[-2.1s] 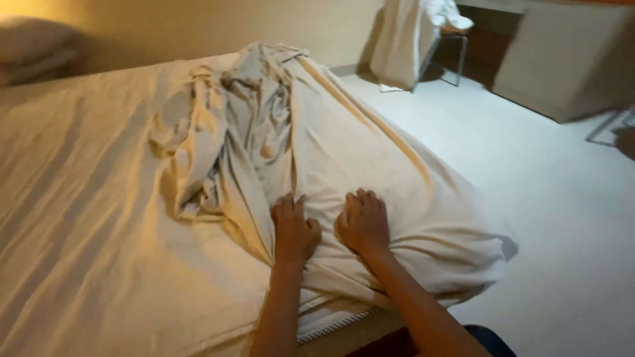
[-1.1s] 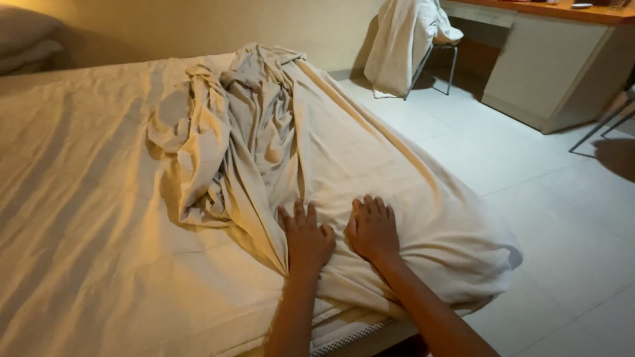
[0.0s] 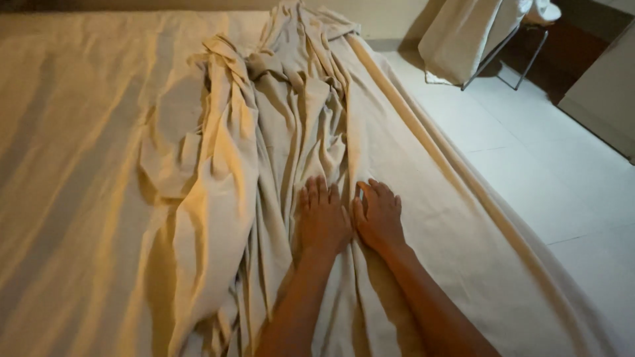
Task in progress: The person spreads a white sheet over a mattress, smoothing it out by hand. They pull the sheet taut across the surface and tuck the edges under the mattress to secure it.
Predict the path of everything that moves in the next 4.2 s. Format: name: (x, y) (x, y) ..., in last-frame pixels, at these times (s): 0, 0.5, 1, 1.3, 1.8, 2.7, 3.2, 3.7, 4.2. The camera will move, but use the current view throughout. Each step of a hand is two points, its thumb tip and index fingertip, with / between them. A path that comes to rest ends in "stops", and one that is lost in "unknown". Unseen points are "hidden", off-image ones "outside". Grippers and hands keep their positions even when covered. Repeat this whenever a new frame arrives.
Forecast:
white bed sheet: (337, 164) (322, 198) (313, 206) (315, 198) (315, 207) (326, 196) (322, 201) (344, 216) (348, 238)
left hand: (344, 208)/(333, 183) (331, 261)/(315, 231) (327, 262)/(316, 238) (326, 239)/(315, 215) (304, 268)/(282, 248) (259, 239)/(231, 217) (244, 265)/(213, 245) outside outside
right hand: (357, 203)/(361, 183) (349, 258)/(351, 232) (345, 257)/(345, 233) (344, 232)/(348, 213) (313, 265)/(320, 243) (277, 245)/(278, 224) (277, 249)/(263, 233) (196, 334)/(177, 321) outside

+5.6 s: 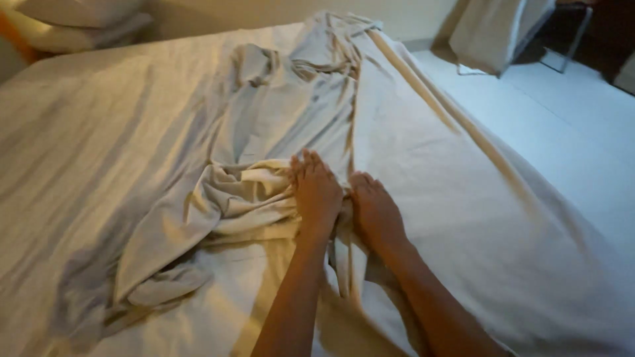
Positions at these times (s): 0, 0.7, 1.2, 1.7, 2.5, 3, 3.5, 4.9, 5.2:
white bed sheet: (347, 159) (379, 139) (335, 137) (318, 162) (280, 212) (269, 221) (322, 194) (333, 233) (321, 221)
left hand: (327, 169)/(312, 151) (383, 167)/(368, 148) (302, 203)/(282, 183) (257, 245)/(261, 233) outside/(95, 350) (181, 337)/(166, 305) (305, 309)/(294, 273) outside (256, 338)/(227, 300)
right hand: (356, 200)/(352, 181) (412, 174)/(417, 156) (320, 200)/(314, 178) (287, 246)/(277, 224) outside outside/(173, 328) (324, 307)/(315, 275) outside (275, 334)/(276, 297)

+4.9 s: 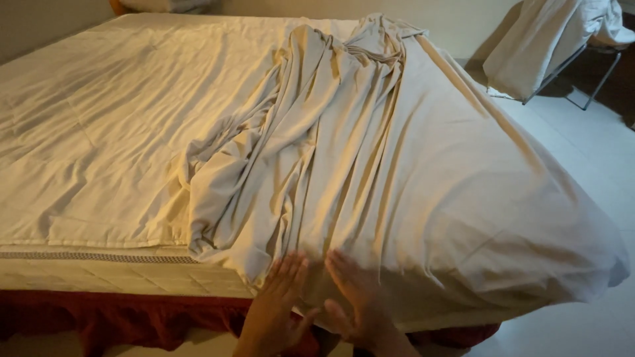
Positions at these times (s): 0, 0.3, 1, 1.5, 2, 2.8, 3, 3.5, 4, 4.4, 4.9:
white bed sheet: (377, 159) (366, 156) (367, 145) (367, 155) (362, 160) (349, 160) (346, 162) (355, 173) (332, 194) (298, 194) (320, 182)
left hand: (320, 310)/(305, 261) (304, 242)/(285, 211) (308, 181)/(292, 163) (304, 194)/(291, 179) (294, 217)/(278, 200) (255, 211)/(224, 194) (252, 213)/(224, 197) (227, 219)/(215, 202) (165, 300)/(152, 279) (133, 305)/(112, 289) (151, 270)/(96, 272)
right hand: (330, 301)/(329, 260) (322, 237)/(325, 209) (316, 179)/(324, 160) (316, 187)/(324, 169) (304, 198)/(308, 179) (264, 197)/(254, 172) (262, 202)/(248, 179) (249, 196)/(234, 176) (185, 260)/(163, 237) (141, 269)/(125, 247) (168, 251)/(160, 229)

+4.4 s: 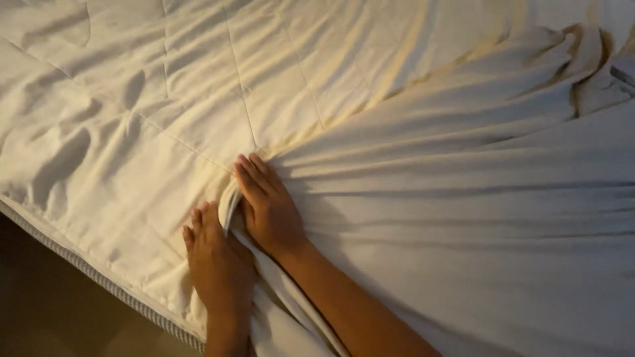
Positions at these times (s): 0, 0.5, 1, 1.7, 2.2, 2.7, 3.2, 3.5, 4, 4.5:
white bed sheet: (486, 198) (533, 196) (587, 240) (602, 225) outside outside outside (625, 215) (629, 262) (623, 207)
left hand: (227, 232)/(213, 204) (256, 204)/(201, 182) (287, 222)/(246, 197) (238, 289)/(216, 262) (332, 229)/(302, 195) (461, 200)/(442, 161) (492, 188)/(474, 143) (491, 179)/(481, 126) (448, 247)/(457, 213) (428, 192)/(440, 175)
right hand: (246, 196)/(238, 164) (281, 190)/(280, 157) (308, 287)/(321, 243) (303, 315)/(290, 287) (372, 243)/(372, 210) (500, 193)/(512, 162) (505, 163)/(520, 133) (505, 167)/(524, 139) (466, 230)/(479, 203) (465, 179)/(471, 151)

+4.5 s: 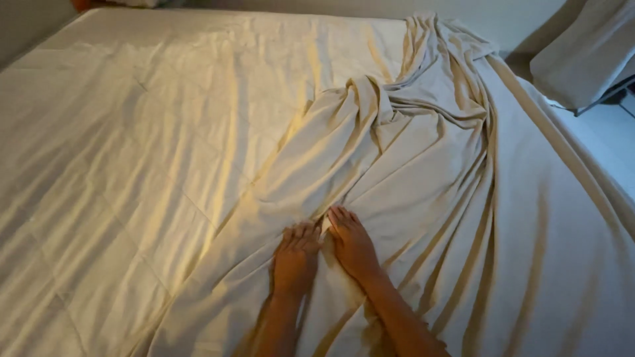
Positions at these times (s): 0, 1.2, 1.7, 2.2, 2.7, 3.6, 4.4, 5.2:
white bed sheet: (422, 213) (411, 197) (280, 209) (343, 201) (450, 179) (454, 177) (457, 182) (433, 190)
left hand: (316, 249)/(319, 232) (225, 250)/(221, 240) (72, 349)/(44, 341) (234, 274)/(219, 248) (403, 247)/(387, 216) (493, 273)/(480, 244) (512, 278)/(488, 248) (427, 226)/(407, 200)
right hand: (333, 231)/(329, 210) (231, 247)/(225, 231) (142, 333)/(123, 315) (275, 256)/(268, 240) (424, 237)/(422, 229) (528, 261)/(531, 239) (526, 237)/(524, 220) (454, 240)/(461, 225)

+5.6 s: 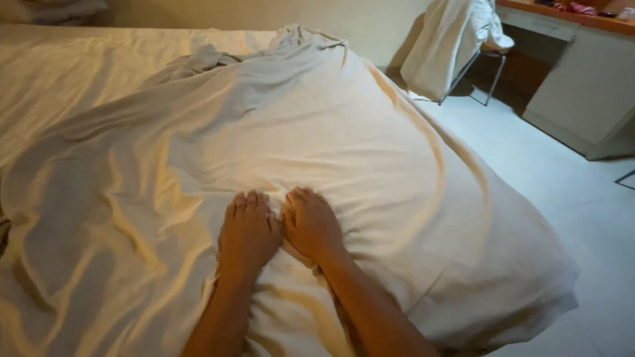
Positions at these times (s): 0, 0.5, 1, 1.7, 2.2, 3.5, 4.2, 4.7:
white bed sheet: (283, 174) (289, 192) (269, 141) outside stops
left hand: (271, 216)/(260, 194) (287, 234)/(275, 214) (287, 266)/(269, 240) outside (428, 2)/outside outside outside outside
right hand: (287, 211)/(291, 195) (295, 225)/(297, 211) (291, 252)/(295, 229) outside outside outside outside outside

